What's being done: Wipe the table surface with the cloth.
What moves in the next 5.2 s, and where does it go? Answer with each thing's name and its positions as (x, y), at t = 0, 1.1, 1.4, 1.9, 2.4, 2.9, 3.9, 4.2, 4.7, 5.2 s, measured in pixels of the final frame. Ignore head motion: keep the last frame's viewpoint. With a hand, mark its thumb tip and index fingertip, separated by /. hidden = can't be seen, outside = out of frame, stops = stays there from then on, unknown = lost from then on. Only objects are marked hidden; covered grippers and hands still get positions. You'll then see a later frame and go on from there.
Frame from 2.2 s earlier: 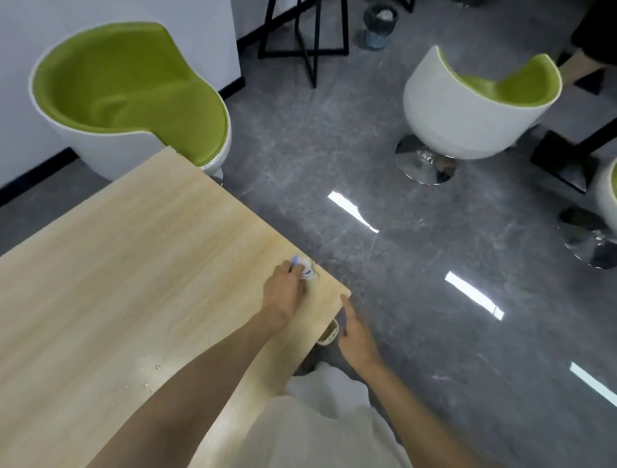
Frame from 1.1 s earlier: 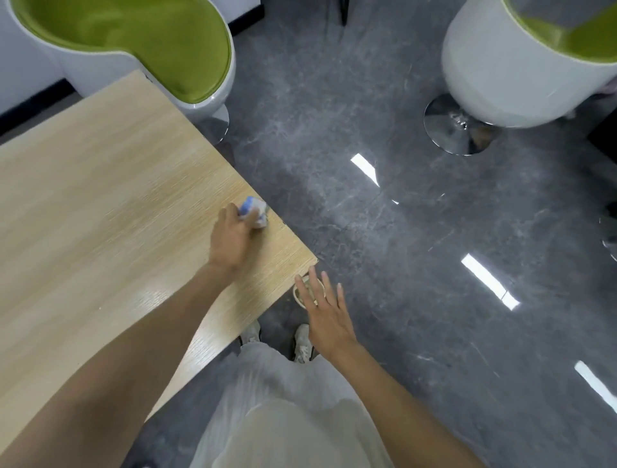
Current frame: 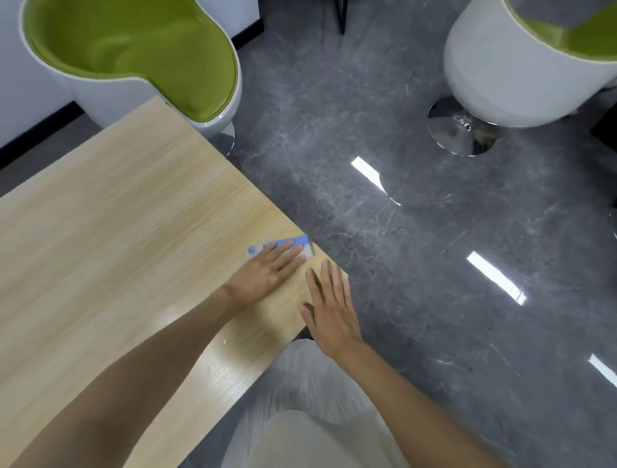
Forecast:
blue and white striped cloth: (285, 248) (210, 179) (193, 157) (170, 149) (190, 151) (154, 116) (120, 110) (128, 120) (83, 140) (117, 156)
left hand: (278, 268)/(299, 254) (224, 192)/(238, 179) (198, 171)/(212, 159) (189, 160)/(201, 144) (188, 167)/(210, 157) (158, 130)/(168, 113) (131, 116)/(135, 101) (151, 129)/(151, 117) (96, 151)/(111, 133) (143, 162)/(149, 148)
right hand: (304, 303)/(313, 274) (257, 261)/(272, 237) (236, 231)/(258, 207) (201, 203)/(211, 173) (194, 211)/(223, 182) (206, 217)/(222, 184) (206, 219)/(220, 181) (203, 220)/(219, 181) (204, 220)/(223, 182) (205, 222)/(222, 185)

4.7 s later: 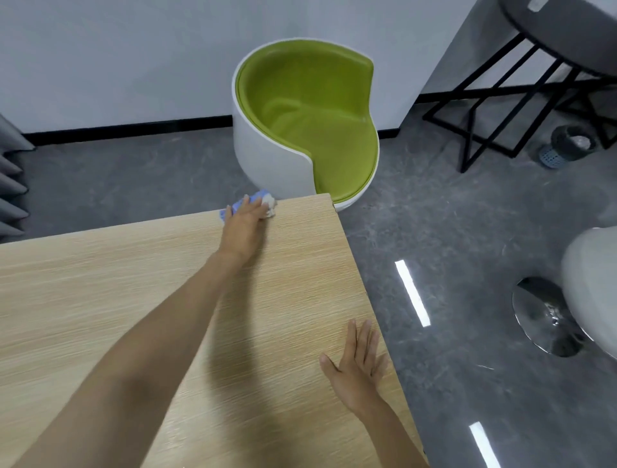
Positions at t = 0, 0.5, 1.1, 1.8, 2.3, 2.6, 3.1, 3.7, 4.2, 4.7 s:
blue and white striped cloth: (250, 206) (275, 243) (316, 307) (305, 313) (331, 368) (290, 326) (312, 376) outside outside outside
left hand: (255, 221)/(275, 210) (297, 264)/(305, 247) (300, 322)/(315, 316) (303, 338)/(323, 320) (330, 403)/(348, 382) (288, 355)/(307, 332) (317, 420)/(340, 393) outside outside outside
right hand: (319, 352)/(358, 320) (319, 354)/(352, 319) (299, 381)/(353, 319) (304, 434)/(347, 384) outside/(374, 430) outside/(370, 427) outside/(368, 427) outside outside outside

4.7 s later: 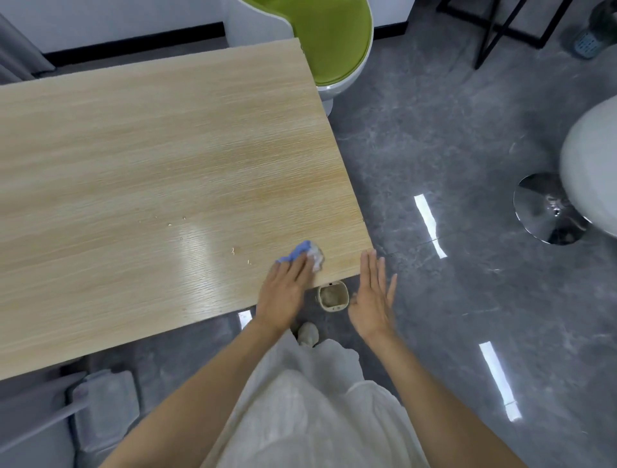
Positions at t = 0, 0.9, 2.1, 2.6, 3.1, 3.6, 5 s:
blue and white striped cloth: (303, 255) (236, 281) (251, 252) (249, 228) (234, 178) (207, 141) (202, 153)
left hand: (291, 287)/(305, 258) (216, 303)/(230, 276) (245, 270)/(266, 254) (229, 237)/(251, 230) (215, 189)/(238, 181) (200, 156)/(217, 140) (178, 147)/(176, 152)
right hand: (359, 296)/(373, 252) (304, 303)/(293, 260) (250, 276)/(289, 260) (237, 258)/(275, 246) (237, 247)/(263, 226) (240, 217)/(263, 194) (230, 135)/(226, 140)

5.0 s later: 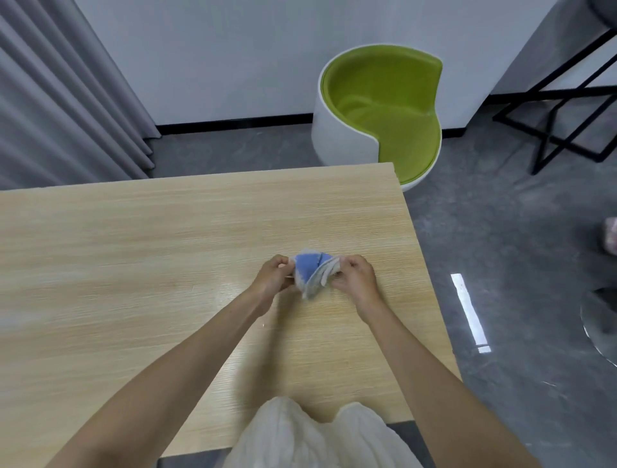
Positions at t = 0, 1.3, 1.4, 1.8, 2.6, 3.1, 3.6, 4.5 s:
blue and white striped cloth: (314, 271) (361, 269) (364, 265) (337, 254) (327, 196) (310, 296) (314, 280) (315, 278)
left hand: (294, 262)/(293, 268) (355, 263)/(344, 238) (358, 259)/(346, 238) (305, 222)/(290, 223) (266, 160)/(263, 164) (264, 324)/(261, 320) (269, 270)/(263, 269) (282, 258)/(279, 257)
right hand: (341, 258)/(339, 264) (356, 213)/(351, 202) (355, 207)/(354, 200) (378, 211)/(400, 225) (401, 190)/(395, 180) (361, 331)/(353, 331) (373, 274)/(356, 266) (345, 262)/(350, 262)

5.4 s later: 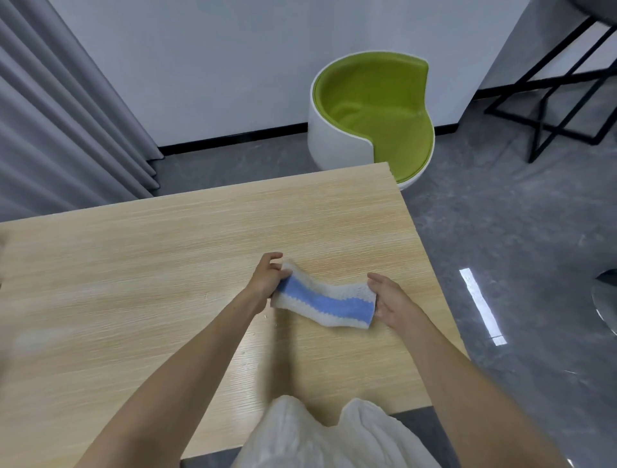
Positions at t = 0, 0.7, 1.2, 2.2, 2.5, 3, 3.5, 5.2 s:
blue and white striped cloth: (324, 300) (336, 289) (325, 289) (322, 277) (260, 254) (302, 272) (289, 242) (295, 255)
left hand: (287, 270)/(284, 256) (317, 275)/(319, 288) (316, 288)/(316, 269) (323, 264)/(331, 269) (263, 250)/(255, 250) (293, 280)/(304, 273) (279, 251)/(291, 245) (281, 249)/(297, 246)
right hand: (368, 285)/(365, 276) (345, 276)/(343, 258) (322, 295)/(331, 265) (322, 266)/(317, 267) (335, 283)/(336, 261) (321, 295)/(337, 270) (318, 290)/(339, 271) (311, 268)/(328, 252)

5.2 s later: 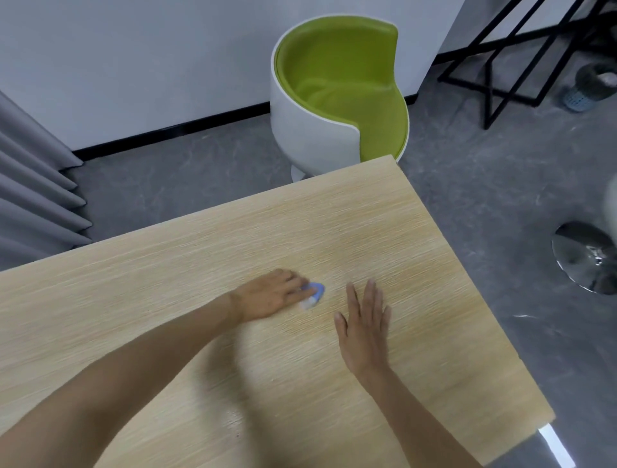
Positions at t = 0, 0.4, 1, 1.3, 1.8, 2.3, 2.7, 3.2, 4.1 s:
blue and white striped cloth: (311, 294) (342, 287) (285, 184) (325, 190) (295, 188) (269, 241) (271, 263) (270, 308) (309, 365)
left hand: (292, 290)/(311, 281) (324, 286)/(340, 278) (291, 181)/(280, 186) (327, 193)/(320, 193) (289, 197)/(292, 182) (274, 246)/(263, 234) (250, 276)/(268, 255) (249, 309)/(268, 297) (293, 372)/(299, 357)
right hand: (339, 311)/(353, 283) (343, 310)/(365, 284) (337, 303)/(372, 275) (340, 301)/(370, 274) (339, 301)/(370, 276) (331, 310)/(365, 286) (324, 342)/(347, 312) (329, 362)/(350, 328) (355, 394)/(372, 351)

